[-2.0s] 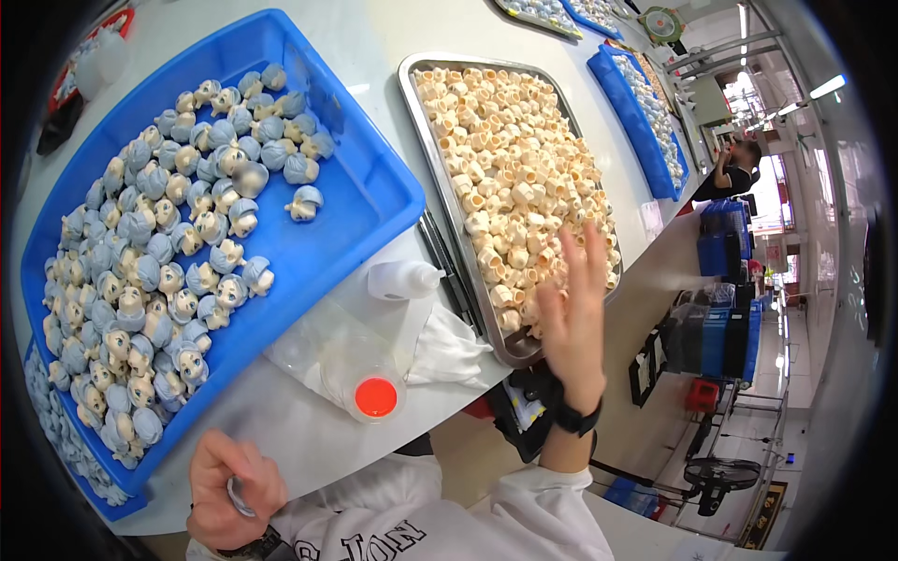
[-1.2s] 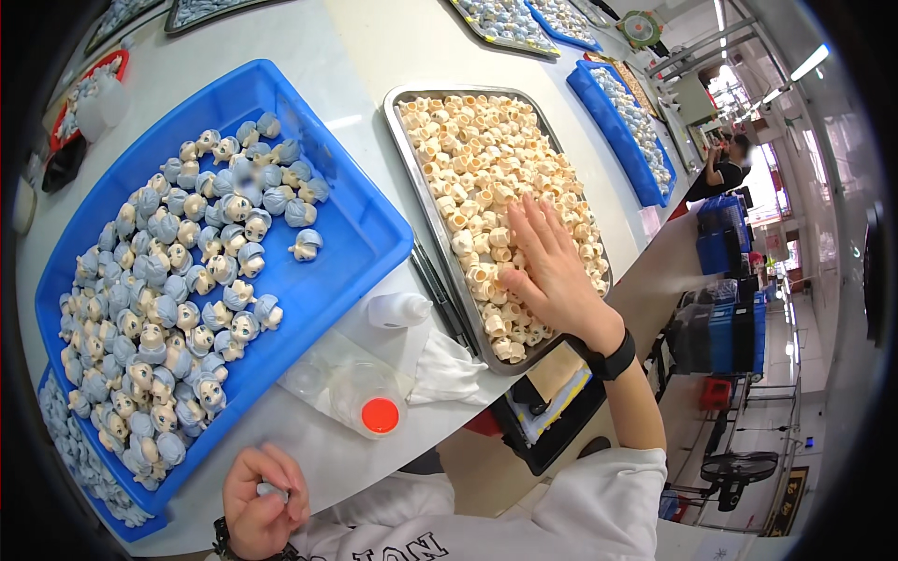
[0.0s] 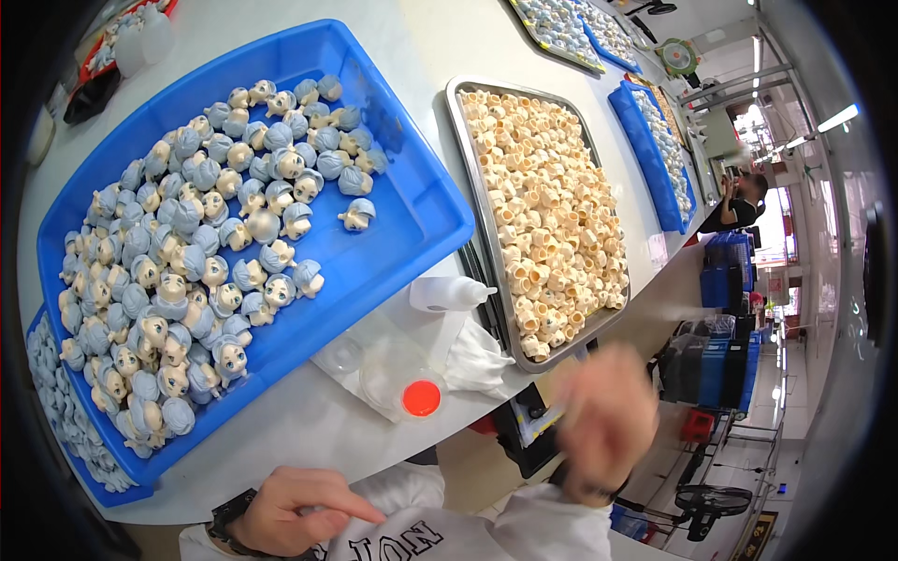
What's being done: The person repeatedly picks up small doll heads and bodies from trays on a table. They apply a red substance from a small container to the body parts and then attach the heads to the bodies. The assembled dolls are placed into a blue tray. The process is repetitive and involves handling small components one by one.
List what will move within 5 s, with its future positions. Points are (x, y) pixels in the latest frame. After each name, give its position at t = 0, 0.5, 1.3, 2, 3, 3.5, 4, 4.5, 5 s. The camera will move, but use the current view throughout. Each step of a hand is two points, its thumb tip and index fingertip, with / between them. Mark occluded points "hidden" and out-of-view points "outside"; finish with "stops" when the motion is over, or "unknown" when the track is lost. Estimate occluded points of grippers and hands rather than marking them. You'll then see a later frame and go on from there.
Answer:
cream doll head: (455, 353) (371, 524) (474, 424) (450, 407) (465, 416) (395, 511) (368, 496) (354, 491) (370, 521)
light blue doll hair cap: hidden hidden (343, 488) (341, 477) (346, 486) (350, 490) (346, 482) (341, 481) (357, 522)
light blue doll hair cap: hidden hidden hidden hidden (298, 486) (300, 490) (294, 487) (296, 487) (315, 511)
left hand: (349, 530)/(363, 506) (339, 528)/(375, 508) (314, 473)/(369, 470) (353, 500)/(362, 441) (353, 515)/(347, 464) (354, 515)/(362, 464) (342, 499)/(346, 454) (332, 493)/(328, 441) (354, 543)/(356, 504)
right hand: (544, 417)/(543, 400) (395, 535)/(390, 531) (468, 449)/(493, 414) (468, 424)/(446, 396) (465, 437)/(479, 405) (403, 506)/(403, 499) (359, 516)/(362, 479) (339, 520)/(349, 475) (344, 534)/(365, 501)

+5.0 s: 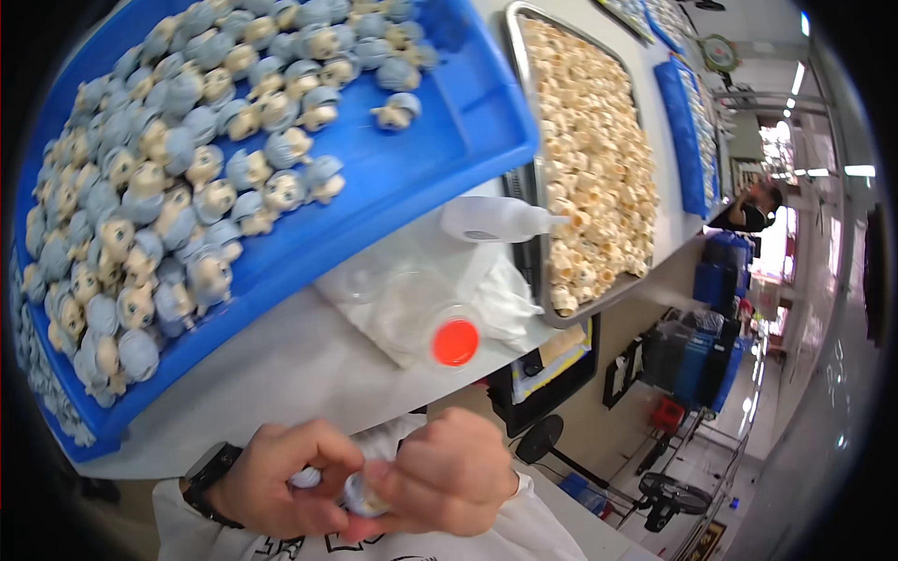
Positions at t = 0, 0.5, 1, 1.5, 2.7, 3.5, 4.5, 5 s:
light blue doll hair cap: (305, 477) (221, 465) hidden hidden (360, 468) (357, 453) (361, 442) (368, 472)
cream doll head: hidden hidden hidden (431, 503) (475, 347) (504, 373) (390, 464) (383, 478)
left hand: (352, 521)/(353, 468) (218, 486)/(214, 349) (324, 469)/(356, 445) (377, 505)/(409, 471) (362, 490)/(377, 453) (345, 479)/(358, 425) (342, 470)/(350, 413) (354, 489)/(352, 385)
right hand: (338, 507)/(372, 473) (631, 341)/(671, 298) (593, 289)/(592, 257) (411, 513)/(454, 494) (475, 372)/(486, 329) (483, 386)/(517, 361) (394, 458)/(395, 448) (356, 476)/(372, 447)

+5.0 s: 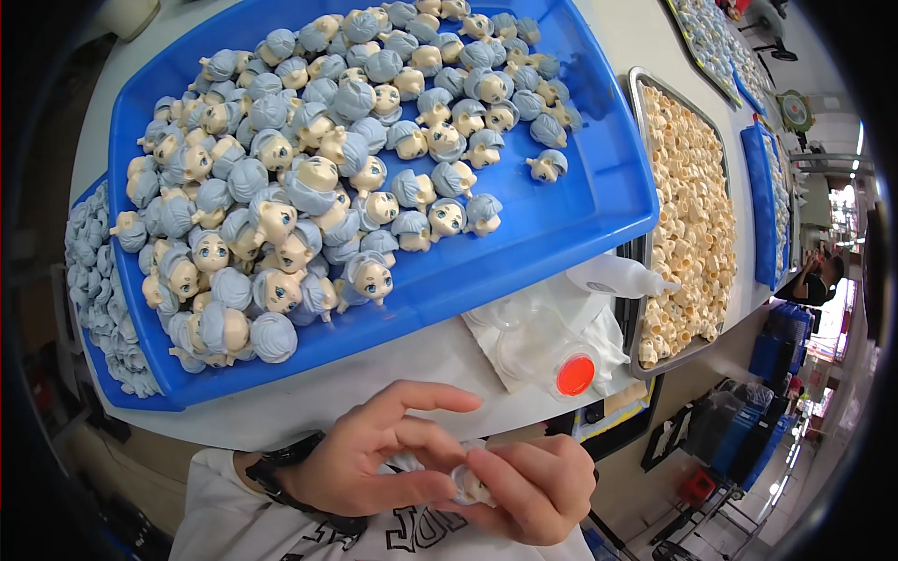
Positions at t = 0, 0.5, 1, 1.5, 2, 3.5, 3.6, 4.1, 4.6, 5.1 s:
light blue doll hair cap: (463, 480) (442, 480) hidden hidden hidden hidden hidden hidden hidden hidden
left hand: (449, 493)/(466, 401) (433, 496)/(442, 431) (265, 357)/(175, 238) (313, 245)/(265, 91) (301, 251)/(303, 157) (209, 415)/(120, 310) (195, 488)/(92, 356) (166, 351)/(89, 309) (141, 340)/(104, 288) (141, 330)/(107, 290)
right hand: (443, 483)/(477, 457) (465, 527)/(525, 489) unknown

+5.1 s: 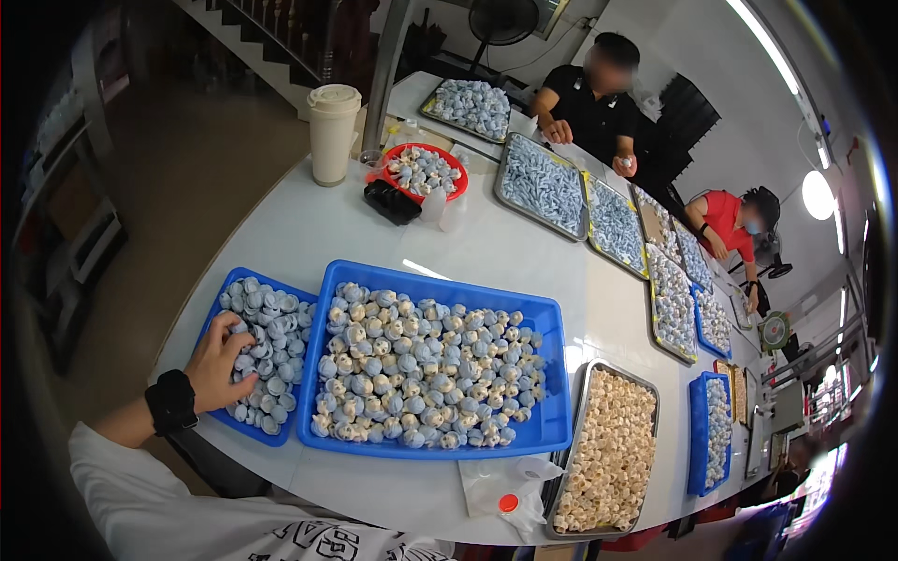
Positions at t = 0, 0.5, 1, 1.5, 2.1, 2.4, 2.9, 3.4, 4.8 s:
handful of light blue doll hair caps: (243, 362) (235, 359) (235, 363) (234, 359) (223, 380) (223, 382) (216, 379) (192, 367) (175, 337)
left hand: (252, 380)/(249, 342) (241, 366)/(237, 342) (240, 362)/(238, 351) (239, 355)/(237, 345) (242, 389)/(238, 355) (238, 383)/(231, 355) (236, 382)/(225, 359) (200, 354)/(199, 344) (173, 330)/(178, 315)
right hand: (453, 504)/(453, 503) (449, 510)/(450, 508) (435, 506)/(441, 501) (403, 550)/(406, 550) (415, 521)/(421, 506) (417, 521)/(424, 508) (421, 521)/(428, 509) (436, 534)/(445, 523) unknown

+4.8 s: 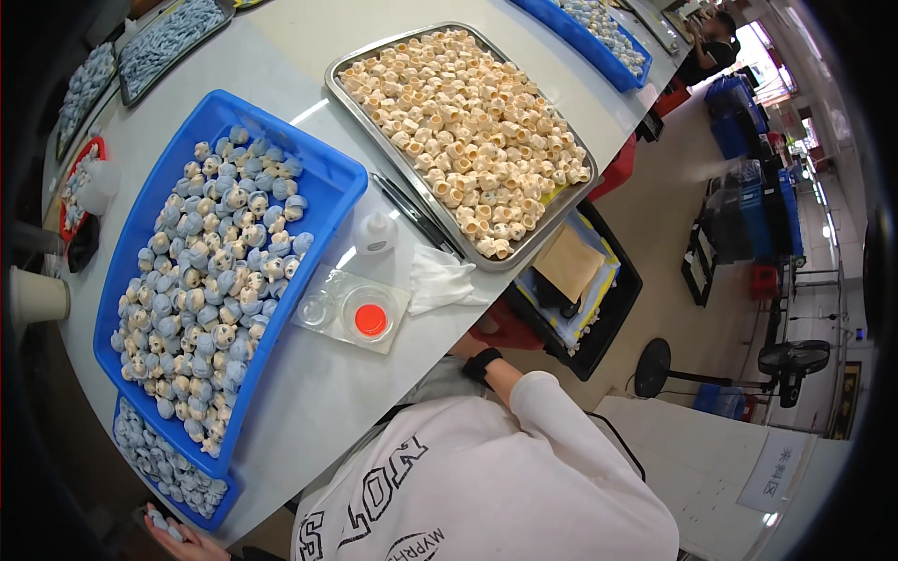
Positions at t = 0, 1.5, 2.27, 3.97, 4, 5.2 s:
handful of light blue doll hair caps: (164, 525) (253, 469) (268, 452) (286, 420) (286, 428) (311, 460)
cream doll head: hidden hidden (536, 216) hidden hidden (361, 465)
left hand: (157, 526)/(149, 513) (254, 486)/(247, 446) (283, 460)/(276, 424) (291, 439)/(278, 405) (291, 441)/(278, 407) (332, 464)/(327, 437)

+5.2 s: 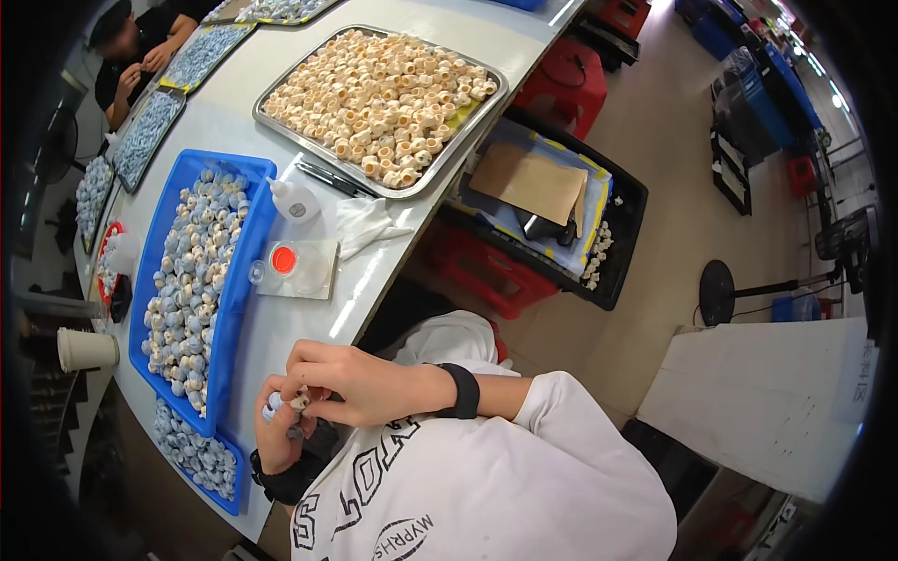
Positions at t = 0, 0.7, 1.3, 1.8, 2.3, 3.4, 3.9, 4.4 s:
handful of light blue doll hair caps: (272, 407) (276, 403) (284, 402) (270, 400) (266, 391) (263, 376) (261, 384) (242, 380)
cream doll head: (299, 400) (305, 396) (309, 394) (327, 312) (300, 257) (267, 361) (270, 360) (256, 359)
left hand: (283, 405)/(295, 391) (284, 396)/(294, 386) (295, 396)/(302, 382) (283, 403)/(282, 370) (288, 382)/(268, 353) (285, 375)/(264, 344) (283, 380)/(262, 344) (246, 373)/(255, 327)
right hand: (315, 411)/(297, 401) (312, 402)/(294, 392) (318, 400)/(298, 391) (340, 322)/(320, 301) (317, 257)/(288, 249) (291, 362)/(247, 340) (289, 362)/(256, 345) (272, 380)/(241, 344)

